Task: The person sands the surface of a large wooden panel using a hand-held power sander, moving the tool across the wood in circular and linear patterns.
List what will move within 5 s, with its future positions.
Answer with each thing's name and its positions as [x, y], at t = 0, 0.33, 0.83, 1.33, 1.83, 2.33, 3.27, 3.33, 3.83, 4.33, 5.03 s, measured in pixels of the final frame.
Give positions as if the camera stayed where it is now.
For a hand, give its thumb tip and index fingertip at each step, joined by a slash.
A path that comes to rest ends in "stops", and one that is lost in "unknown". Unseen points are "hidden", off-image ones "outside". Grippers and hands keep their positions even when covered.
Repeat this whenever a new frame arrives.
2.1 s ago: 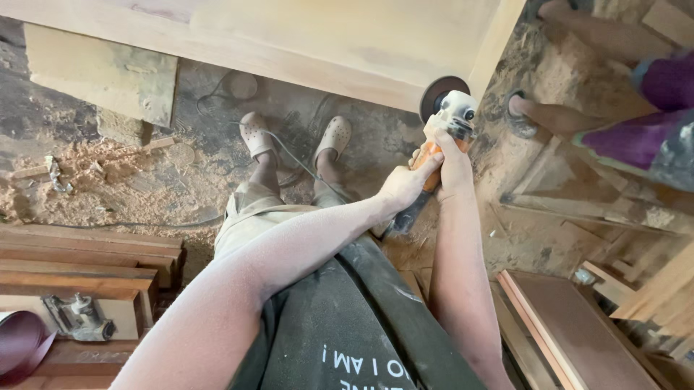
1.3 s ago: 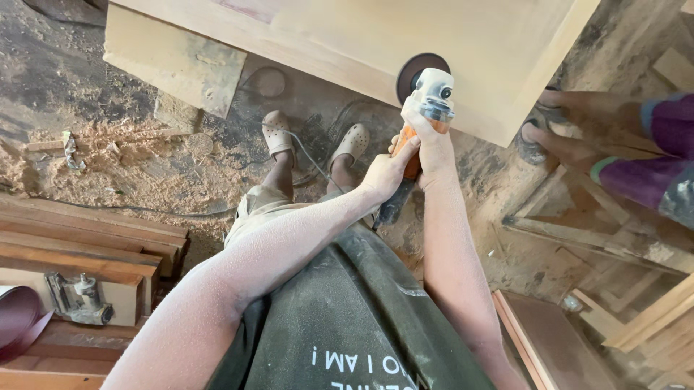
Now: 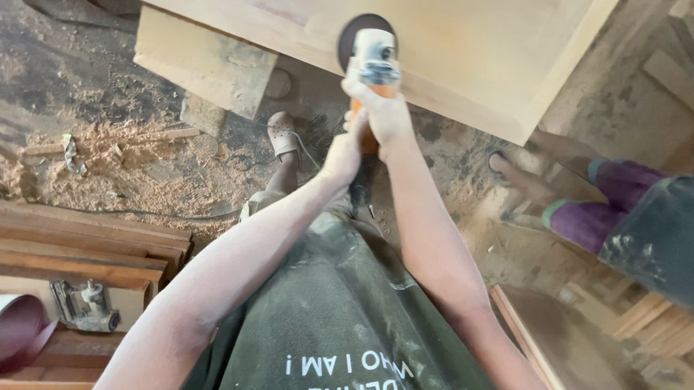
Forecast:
orange and white power sander: [372, 85] [372, 104] [517, 156] [494, 142] [457, 116] [411, 92] [513, 156] [513, 153] [459, 122] [414, 102] [361, 80]
left hand: [360, 112]/[377, 130] [358, 128]/[382, 143] [514, 173]/[491, 193] [491, 160]/[472, 181] [451, 136]/[438, 161] [400, 117]/[404, 140] [503, 170]/[485, 193] [507, 171]/[488, 193] [449, 141]/[443, 165] [405, 125]/[409, 149] [353, 104]/[369, 129]
right hand: [347, 85]/[354, 89] [352, 109]/[354, 111] [520, 146]/[502, 150] [494, 133]/[481, 135] [449, 104]/[445, 111] [394, 84]/[396, 88] [507, 145]/[495, 150] [514, 146]/[500, 150] [450, 115]/[446, 116] [399, 96]/[404, 96] [335, 74]/[341, 76]

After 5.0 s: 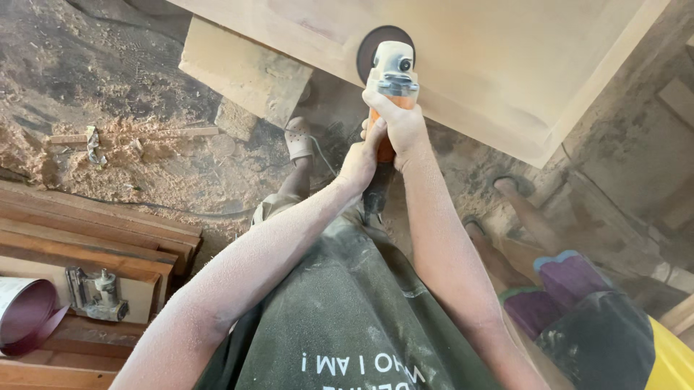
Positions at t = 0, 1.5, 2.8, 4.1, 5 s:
orange and white power sander: [390, 100] [509, 178] [227, 42] [541, 187] [502, 156]
left hand: [381, 121]/[392, 145] [504, 193]/[485, 213] [219, 77]/[260, 94] [539, 201]/[511, 218] [497, 172]/[471, 194]
right hand: [368, 94]/[372, 96] [510, 171]/[501, 171] [176, 36]/[194, 44] [543, 178]/[528, 179] [502, 147]/[491, 149]

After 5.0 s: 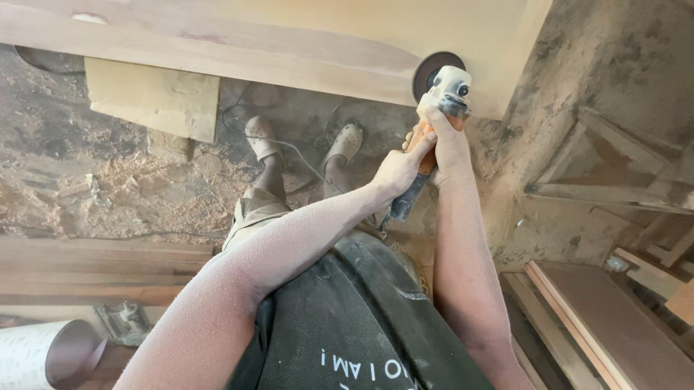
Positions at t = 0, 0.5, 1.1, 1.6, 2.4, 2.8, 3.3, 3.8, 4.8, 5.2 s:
orange and white power sander: [438, 119] [396, 106] [413, 120] [510, 136] [466, 121] [433, 114] [375, 101] [373, 126] [393, 128] [506, 144]
left hand: [433, 138]/[423, 165] [388, 126]/[389, 153] [402, 140]/[413, 162] [505, 155]/[492, 175] [458, 142]/[450, 161] [427, 135]/[424, 156] [370, 125]/[385, 150] [366, 150]/[384, 154] [378, 154]/[394, 153] [497, 161]/[489, 182]
right hand: [430, 109]/[425, 114] [379, 98]/[380, 100] [396, 119]/[395, 121] [506, 129]/[496, 130] [457, 114]/[451, 116] [421, 107]/[418, 110] [351, 98]/[359, 93] [353, 137]/[356, 135] [379, 143]/[381, 139] [504, 135]/[495, 138]

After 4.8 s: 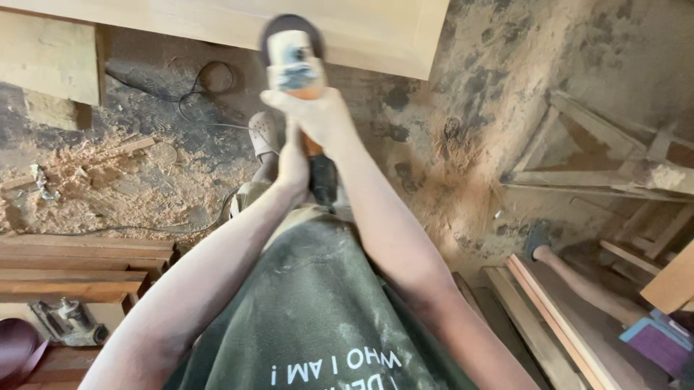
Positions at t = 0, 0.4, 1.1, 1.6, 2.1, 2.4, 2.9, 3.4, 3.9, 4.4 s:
orange and white power sander: [301, 91] [429, 110] [425, 91] [416, 87] [394, 83] [373, 81] [436, 103] [389, 79] [351, 70] [285, 55]
left hand: [292, 122]/[318, 126] [421, 130]/[422, 157] [417, 108]/[415, 140] [409, 106]/[403, 138] [387, 102]/[390, 134] [365, 104]/[378, 137] [429, 124]/[431, 152] [382, 101]/[396, 127] [345, 93]/[362, 120] [276, 82]/[314, 108]
right hand: [271, 100]/[282, 100] [418, 95]/[414, 103] [415, 75]/[410, 83] [402, 71]/[401, 80] [378, 69]/[377, 76] [352, 71]/[355, 75] [421, 91]/[417, 95] [369, 69]/[375, 75] [325, 62]/[335, 65] [247, 53]/[263, 63]

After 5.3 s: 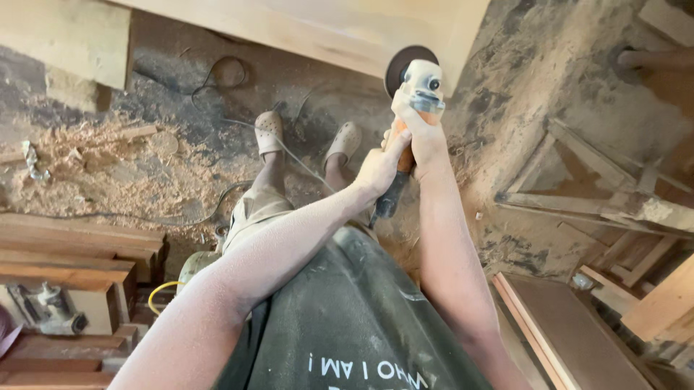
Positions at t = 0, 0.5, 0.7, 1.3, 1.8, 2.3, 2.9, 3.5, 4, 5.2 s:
orange and white power sander: [413, 113] [290, 65] [211, 41] [382, 46] [495, 35] [583, 95] outside outside [522, 25] outside
left hand: [406, 132]/[404, 155] [280, 90]/[312, 112] [205, 75]/[254, 88] [468, 316]/[481, 310] [676, 290]/outside [482, 184]/[476, 164] [457, 218]/[444, 220] [535, 156]/[517, 157] [539, 52]/[534, 12] outside
right hand: [398, 107]/[401, 105] [253, 61]/[268, 71] [164, 53]/[190, 48] [363, 80]/[364, 64] [475, 69]/[465, 46] [574, 118]/[548, 99] outside [595, 8]/outside [558, 43]/[540, 29] outside

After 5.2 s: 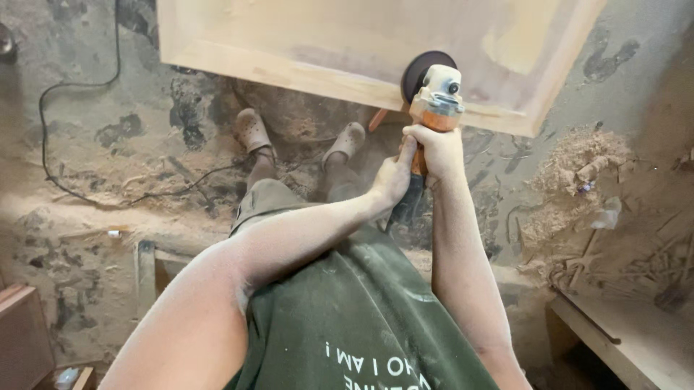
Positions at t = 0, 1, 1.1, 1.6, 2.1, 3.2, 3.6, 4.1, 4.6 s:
orange and white power sander: [432, 121] [214, 111] [239, 113] [439, 160] [518, 168] [359, 126] [300, 115] [238, 100] [194, 105]
left hand: [410, 140]/[418, 159] [203, 134]/[247, 132] [224, 140]/[266, 136] [418, 171]/[431, 192] [506, 177]/[490, 191] [342, 139]/[359, 156] [285, 129]/[316, 144] [219, 117]/[265, 131] [176, 129]/[234, 136]
right hand: [408, 132]/[411, 128] [168, 122]/[190, 116] [207, 128]/[227, 122] [423, 168]/[427, 163] [505, 169]/[501, 169] [333, 129]/[339, 125] [267, 119]/[272, 116] [199, 111]/[213, 101] [154, 124]/[167, 114]

